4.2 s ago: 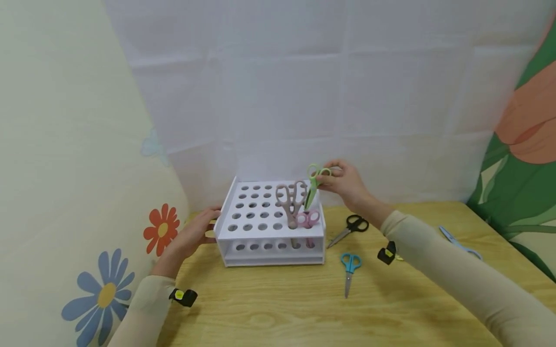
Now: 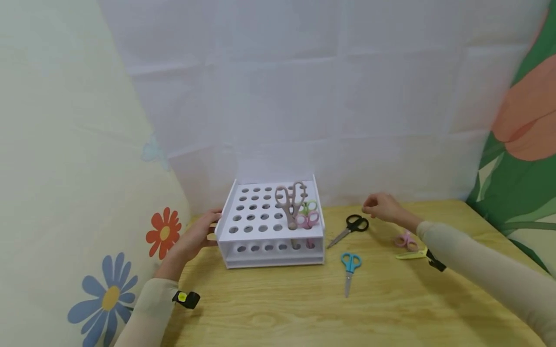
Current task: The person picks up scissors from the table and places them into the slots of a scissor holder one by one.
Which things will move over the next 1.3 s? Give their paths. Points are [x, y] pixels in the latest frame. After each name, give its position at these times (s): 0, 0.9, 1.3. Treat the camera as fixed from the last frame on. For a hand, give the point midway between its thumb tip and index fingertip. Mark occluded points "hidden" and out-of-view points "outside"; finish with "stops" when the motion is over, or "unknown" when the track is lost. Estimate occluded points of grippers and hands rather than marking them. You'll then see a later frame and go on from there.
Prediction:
right hand: [354, 210] [346, 220] [346, 219]

